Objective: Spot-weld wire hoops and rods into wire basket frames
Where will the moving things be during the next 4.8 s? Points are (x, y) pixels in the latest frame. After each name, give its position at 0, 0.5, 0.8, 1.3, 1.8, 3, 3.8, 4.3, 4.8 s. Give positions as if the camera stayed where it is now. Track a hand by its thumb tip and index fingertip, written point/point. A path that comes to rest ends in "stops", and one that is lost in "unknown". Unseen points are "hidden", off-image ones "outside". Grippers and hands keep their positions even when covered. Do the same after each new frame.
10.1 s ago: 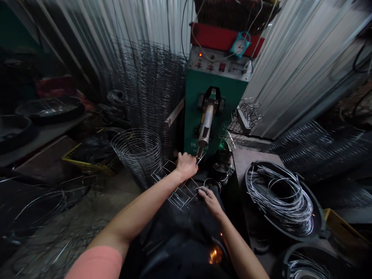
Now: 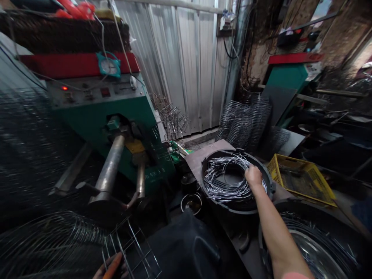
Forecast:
round wire basket frame: hidden hidden (127, 256) (116, 269) (112, 270) (101, 262) (110, 242) stops
curved wire handle: hidden hidden hidden (236, 158) (254, 130) (147, 208) (148, 196) (149, 193) (149, 192)
right hand: (248, 168)/(248, 168) (245, 167)/(247, 169) (249, 168)/(250, 169) (244, 156)/(244, 153) (267, 155)/(264, 153) (149, 207)/(152, 204) (149, 196)/(151, 195) (150, 193)/(153, 193) (149, 193)/(152, 192)

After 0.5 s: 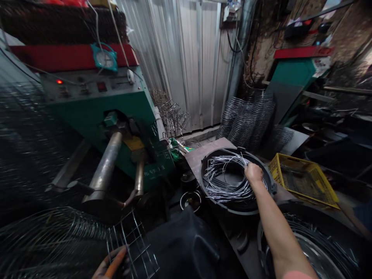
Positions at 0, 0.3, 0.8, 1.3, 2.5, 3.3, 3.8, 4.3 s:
round wire basket frame: hidden (123, 255) (111, 268) (107, 269) (96, 261) (106, 241) stops
curved wire handle: hidden hidden (236, 157) (257, 130) (144, 207) (145, 195) (147, 192) (147, 190)
right hand: (246, 167)/(248, 168) (250, 168)/(251, 169) (245, 156)/(245, 153) (271, 158)/(267, 155) (145, 206)/(149, 203) (146, 195)/(149, 194) (148, 192)/(151, 191) (146, 191)/(150, 191)

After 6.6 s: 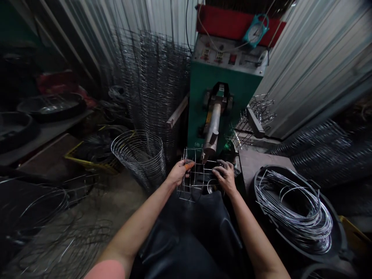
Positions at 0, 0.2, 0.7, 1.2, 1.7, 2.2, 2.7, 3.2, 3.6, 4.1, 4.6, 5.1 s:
round wire basket frame: (191, 174) (192, 173) (191, 173) (185, 190) (161, 226) (192, 249) (198, 203) (189, 197) (188, 193) (188, 182) (193, 180) (193, 180)
curved wire handle: (220, 170) (219, 169) (219, 166) (215, 183) (221, 188) (238, 160) (245, 207) (223, 182) (221, 183) (217, 173) (217, 167) (218, 165)
left hand: (196, 163)/(193, 164) (196, 162)/(193, 162) (197, 159)/(193, 159) (187, 179)/(185, 178) (150, 207)/(153, 202) (169, 209)/(179, 211) (172, 184)/(189, 192) (180, 180)/(181, 177) (189, 180)/(183, 171) (188, 171)/(182, 163) (193, 168)/(187, 161) (195, 166)/(189, 161)
right hand: (214, 170)/(212, 170) (214, 168)/(212, 168) (213, 164)/(212, 165) (208, 184)/(208, 185) (240, 208)/(251, 191) (228, 227)/(222, 216) unknown

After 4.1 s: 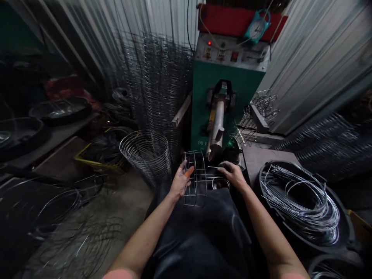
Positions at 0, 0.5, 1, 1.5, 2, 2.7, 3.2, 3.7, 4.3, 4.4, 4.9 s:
round wire basket frame: (195, 178) (199, 176) (200, 176) (200, 176) (198, 171) (200, 170) (200, 171) (197, 174) (187, 202) (186, 205) (184, 210)
curved wire handle: (223, 169) (222, 163) (223, 162) (226, 167) (223, 163) (223, 160) (224, 160) (223, 167) (236, 173) stops
left hand: (195, 168)/(188, 161) (200, 165)/(192, 158) (201, 163)/(195, 158) (202, 162)/(196, 158) (199, 160)/(192, 155) (200, 155)/(194, 152) (200, 155)/(194, 152) (198, 163)/(192, 156) (175, 180)/(179, 177) (173, 182)/(177, 179) (173, 186)/(175, 186)
right hand: (218, 168)/(218, 169) (217, 161)/(219, 163) (217, 159)/(219, 162) (224, 169)/(227, 171) (218, 163)/(222, 166) (218, 158)/(223, 161) (218, 158)/(223, 161) (218, 168)/(222, 170) (250, 189)/(250, 189) (252, 191)/(252, 191) (255, 189)/(253, 187)

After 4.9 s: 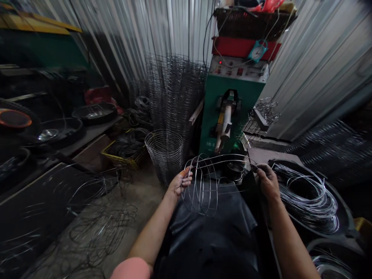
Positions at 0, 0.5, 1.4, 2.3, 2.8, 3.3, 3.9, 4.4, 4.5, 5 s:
round wire basket frame: (200, 184) (207, 169) (211, 164) (212, 187) (213, 216) (212, 220) (211, 221) (212, 217) (213, 214) (215, 210)
curved wire handle: (241, 159) (232, 157) (236, 153) (215, 153) (224, 144) (219, 154) stops
left hand: (190, 168)/(192, 168) (208, 157)/(202, 154) (213, 153)/(207, 150) (200, 158)/(199, 145) (212, 144)/(213, 143) (209, 157)/(210, 152) (207, 157)/(211, 153) (208, 155)/(212, 153) (208, 154)/(213, 152) (210, 153)/(214, 152)
right hand: (256, 168)/(255, 168) (229, 156)/(229, 158) (231, 152)/(233, 155) (225, 155)/(223, 155) (239, 151)/(234, 150) (230, 160)/(225, 159) (226, 162)/(222, 158) (227, 160)/(222, 156) stops

